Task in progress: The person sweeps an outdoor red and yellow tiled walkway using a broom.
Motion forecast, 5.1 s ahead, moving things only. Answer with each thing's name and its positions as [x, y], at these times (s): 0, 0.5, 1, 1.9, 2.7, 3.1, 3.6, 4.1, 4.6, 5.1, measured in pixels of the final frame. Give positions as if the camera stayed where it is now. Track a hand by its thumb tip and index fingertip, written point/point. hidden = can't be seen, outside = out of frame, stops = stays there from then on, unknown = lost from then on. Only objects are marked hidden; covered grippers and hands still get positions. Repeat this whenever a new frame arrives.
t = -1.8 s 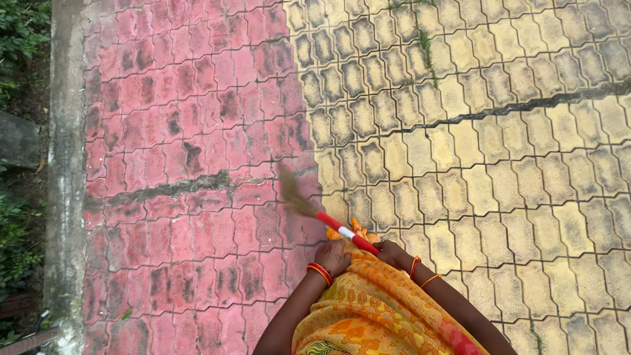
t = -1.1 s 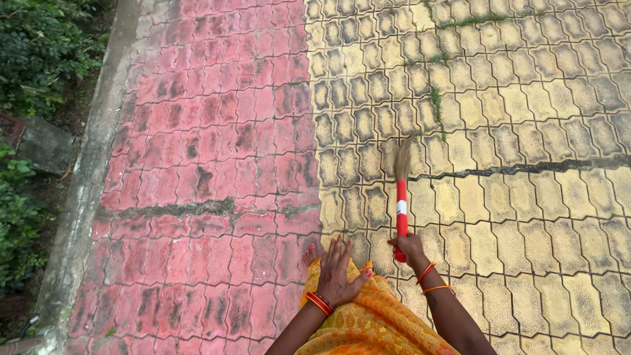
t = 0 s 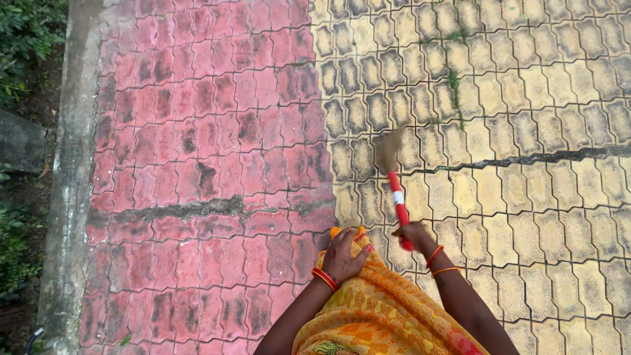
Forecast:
grass broom with red handle: [396, 188] [323, 204] [415, 140] [424, 102] [338, 127] [397, 78] [337, 125] [383, 88] [344, 110] [386, 53]
left hand: [366, 250]/[355, 231] [357, 237]/[350, 223] [364, 214]/[354, 210] [400, 162]/[390, 158] [368, 144]/[361, 137] [356, 147]/[348, 144] [340, 146]/[334, 142] [334, 141]/[328, 139] [335, 139]/[328, 137] [373, 108]/[366, 104]
right hand: [389, 234]/[396, 235] [370, 256]/[374, 255] [401, 178]/[401, 179] [441, 156]/[443, 154] [380, 162]/[379, 157] [398, 129]/[410, 119] [360, 160]/[361, 151] [388, 138]/[399, 127] [366, 144]/[364, 140] [412, 99]/[417, 85]

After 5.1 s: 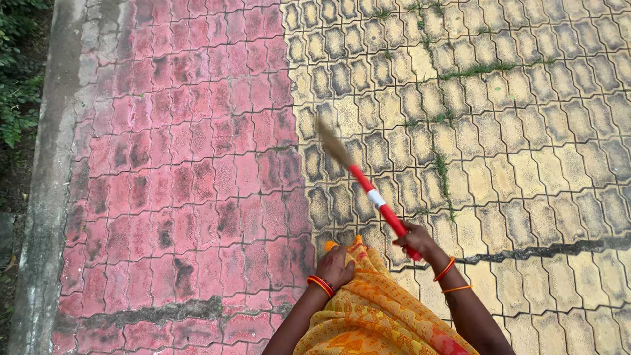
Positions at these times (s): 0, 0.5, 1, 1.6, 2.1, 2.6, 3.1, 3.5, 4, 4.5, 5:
grass broom with red handle: [367, 185] [390, 196] [349, 192] [408, 159] [318, 165] [369, 124] [300, 163] [357, 126] [341, 129] [370, 84] [380, 97]
left hand: [352, 263]/[345, 253] [363, 253]/[354, 246] [370, 244]/[361, 240] [356, 219]/[348, 215] [334, 202]/[328, 198] [318, 196]/[311, 194] [315, 190]/[310, 186] [314, 190]/[309, 187] [319, 175]/[312, 174] [352, 149]/[345, 146] [349, 152]/[342, 151]
right hand: [395, 245]/[400, 220] [399, 242]/[401, 226] [404, 240]/[397, 215] [393, 198]/[398, 196] [359, 208]/[357, 194] [355, 165]/[363, 165] [333, 201]/[333, 196] [359, 178]/[369, 177] [350, 169]/[355, 169] [395, 137]/[398, 138] [382, 136]/[382, 139]

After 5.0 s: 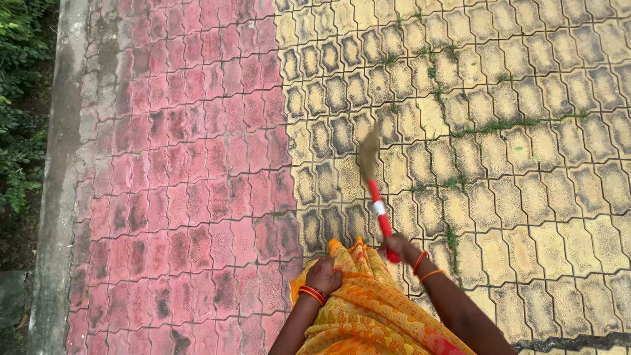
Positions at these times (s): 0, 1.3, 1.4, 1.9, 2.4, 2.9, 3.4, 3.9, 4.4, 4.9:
grass broom with red handle: [376, 196] [302, 190] [287, 194] [341, 147] [327, 153] [329, 117] [377, 118] [340, 120] [393, 91] [295, 133]
left hand: [338, 270]/[332, 265] [295, 229]/[291, 226] [291, 227]/[288, 224] [287, 213]/[283, 209] [294, 199]/[290, 197] [319, 179]/[312, 177] [330, 182]/[322, 180] [334, 174]/[328, 173] [326, 169]/[321, 167] [320, 160]/[315, 157]
right hand: [377, 246]/[378, 245] [323, 234]/[328, 231] [318, 235]/[323, 231] [346, 208]/[358, 189] [337, 196]/[340, 183] [360, 164]/[364, 145] [372, 158]/[378, 152] [366, 163]/[369, 153] [385, 133]/[390, 129] [328, 162]/[324, 157]

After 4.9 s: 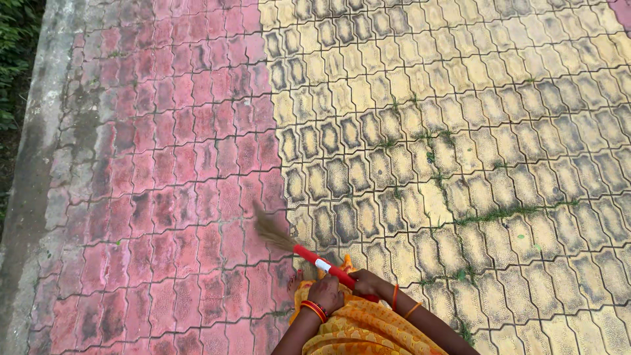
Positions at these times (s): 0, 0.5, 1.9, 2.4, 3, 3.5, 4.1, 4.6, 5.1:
grass broom with red handle: [311, 256] [377, 203] [333, 199] [287, 215] [368, 148] [308, 174] [348, 126] [276, 152] [346, 119]
left hand: [342, 292]/[335, 285] [336, 289]/[329, 287] [289, 278]/[285, 273] [289, 259]/[285, 255] [310, 225]/[304, 222] [323, 214]/[317, 212] [299, 193]/[293, 193] [278, 146]/[268, 135] [276, 152]/[268, 141]
right hand: [351, 295]/[344, 283] [386, 253]/[389, 241] [329, 250]/[337, 242] [318, 264]/[324, 249] [363, 187]/[368, 186] [356, 211]/[350, 202] [341, 161]/[350, 160] [312, 191]/[314, 177] [335, 156]/[345, 157]

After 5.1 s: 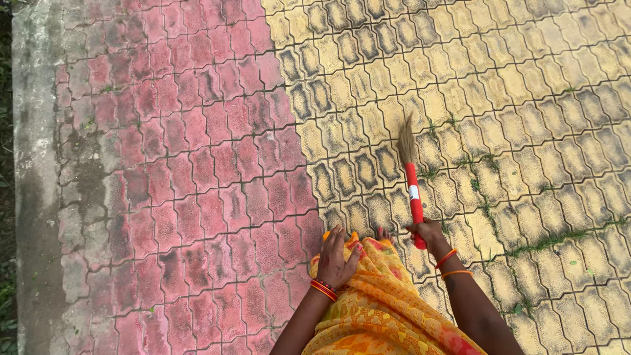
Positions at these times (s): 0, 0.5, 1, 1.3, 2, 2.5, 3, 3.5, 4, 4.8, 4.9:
grass broom with red handle: [412, 180] [330, 211] [414, 134] [397, 154] [396, 127] [376, 133] [328, 131] [375, 98] [327, 101] [363, 85] [350, 92]
left hand: [358, 248]/[342, 228] [353, 229]/[337, 213] [370, 212]/[352, 196] [380, 202]/[360, 188] [402, 187]/[383, 175] [382, 154]/[366, 144] [349, 127]/[336, 118] [341, 127]/[332, 119] [350, 93]/[337, 86] [371, 78]/[359, 72] [373, 75]/[360, 70]
right hand: [407, 227]/[413, 222] [375, 256]/[368, 232] [419, 184]/[424, 173] [411, 198]/[411, 187] [424, 177]/[423, 163] [394, 173]/[395, 167] [374, 172]/[373, 156] [379, 138]/[382, 134] [376, 135]/[370, 125] [387, 120]/[384, 115] [383, 117]/[377, 118]

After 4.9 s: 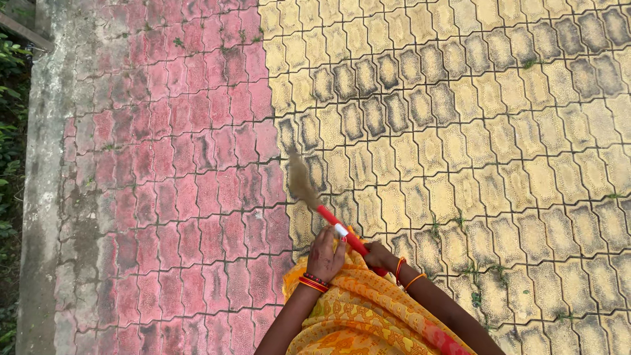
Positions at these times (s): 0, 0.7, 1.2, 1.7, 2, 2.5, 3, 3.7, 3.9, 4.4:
grass broom with red handle: [330, 218] [393, 147] [286, 188] [319, 141] [365, 122] [298, 136] [371, 87] [272, 123] [264, 115] [367, 62]
left hand: [342, 241]/[331, 226] [327, 217]/[319, 202] [293, 200]/[288, 189] [278, 186]/[275, 174] [281, 182]/[278, 171] [304, 132]/[298, 124] [322, 117]/[316, 108] [304, 106]/[298, 98] [302, 103]/[298, 95] [305, 112]/[300, 103]
right hand: [362, 257]/[357, 252] [385, 196]/[391, 188] [317, 229]/[315, 217] [331, 203]/[345, 188] [352, 165]/[357, 164] [331, 171]/[326, 162] [387, 137]/[392, 124] [309, 149]/[317, 149] [311, 146]/[314, 136] [354, 107]/[361, 109]

